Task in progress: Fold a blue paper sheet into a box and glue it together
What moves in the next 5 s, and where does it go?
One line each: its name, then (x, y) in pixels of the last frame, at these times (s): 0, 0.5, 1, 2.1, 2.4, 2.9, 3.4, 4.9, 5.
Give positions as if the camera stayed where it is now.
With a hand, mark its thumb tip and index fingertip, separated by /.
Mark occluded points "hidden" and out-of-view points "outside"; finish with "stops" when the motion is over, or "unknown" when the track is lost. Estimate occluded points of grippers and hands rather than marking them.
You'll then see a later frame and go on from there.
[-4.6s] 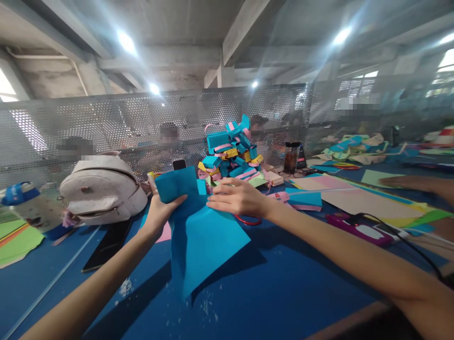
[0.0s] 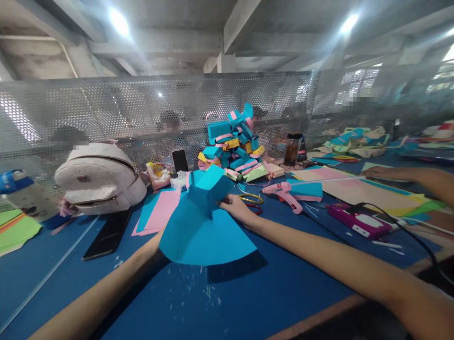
blue paper sheet: (204, 221) (207, 236) (194, 198) (191, 191) (189, 199) (184, 198) (191, 204) stops
right hand: (215, 203)/(213, 202) (213, 209)/(212, 206) (218, 204)/(216, 199) (208, 212)/(210, 218) (205, 218)/(209, 228) (204, 215)/(205, 218) (194, 190)/(196, 192) (195, 190)/(202, 195) (195, 190)/(201, 197)

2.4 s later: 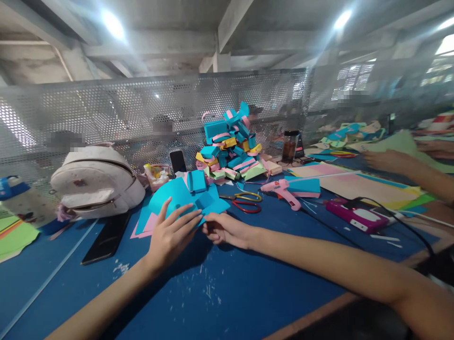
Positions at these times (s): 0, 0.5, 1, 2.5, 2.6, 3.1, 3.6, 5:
blue paper sheet: (186, 200) (181, 200) (188, 206) (187, 206) (186, 209) (191, 195) (188, 192) (170, 191)
left hand: (194, 229)/(206, 218) (189, 224)/(203, 215) (186, 213)/(174, 185) (174, 203)/(178, 201) (174, 202)/(179, 202) (178, 202)/(169, 178) (184, 211)/(187, 198) (176, 200)/(179, 202)
right hand: (203, 219)/(207, 228) (201, 215)/(203, 218) (191, 191)/(193, 192) (192, 191)/(199, 196) (191, 191)/(198, 198) (197, 174)/(194, 178) (192, 188)/(184, 187) (180, 214)/(178, 212)

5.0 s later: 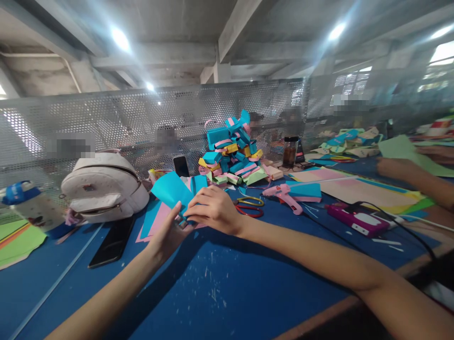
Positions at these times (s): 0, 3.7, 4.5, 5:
pink hot glue gun: (283, 195) (220, 201) (208, 206) (212, 204)
left hand: (182, 203)/(185, 205) (180, 212)/(174, 203) stops
right hand: (187, 216)/(185, 215) (224, 218)/(231, 229) (212, 217)/(222, 230) (216, 215)/(229, 229)

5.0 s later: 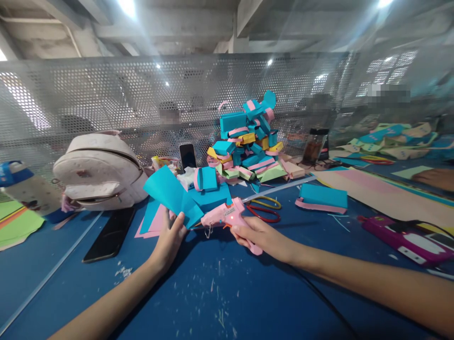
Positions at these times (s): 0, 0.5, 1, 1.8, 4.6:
pink hot glue gun: (231, 217) (237, 217) (244, 216) (245, 218) (304, 199)
right hand: (231, 225)/(246, 243) (237, 224)/(253, 243) (243, 223)/(260, 242) (244, 230)/(261, 245) unknown

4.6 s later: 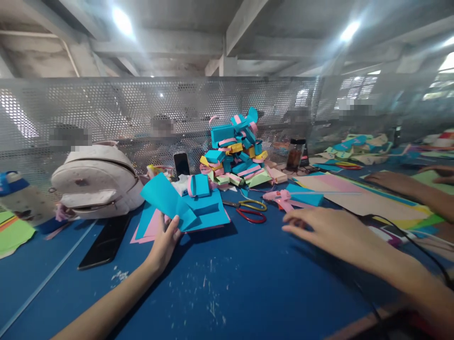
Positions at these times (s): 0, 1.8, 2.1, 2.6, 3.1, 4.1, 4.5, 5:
blue paper sheet: (170, 202) (182, 205) (181, 206) (183, 207) (186, 204) (190, 204) stops
left hand: (178, 214)/(170, 202) (187, 221)/(178, 207) (185, 216)/(177, 209) (189, 218)/(182, 211) (188, 216)/(176, 204) (192, 225)/(203, 227) (201, 235)/(205, 228) (198, 231)/(205, 230)

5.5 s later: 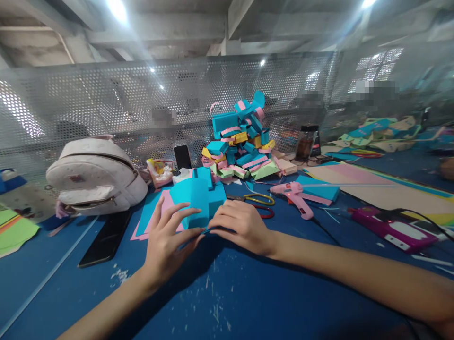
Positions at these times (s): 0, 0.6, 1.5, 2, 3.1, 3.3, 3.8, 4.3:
left hand: (200, 232)/(208, 232) (200, 230)/(199, 231) (197, 229)/(199, 231) (196, 229)/(200, 231) (194, 228)/(198, 230) (195, 228)/(200, 229) (200, 231)/(203, 235) (197, 230)/(199, 233)

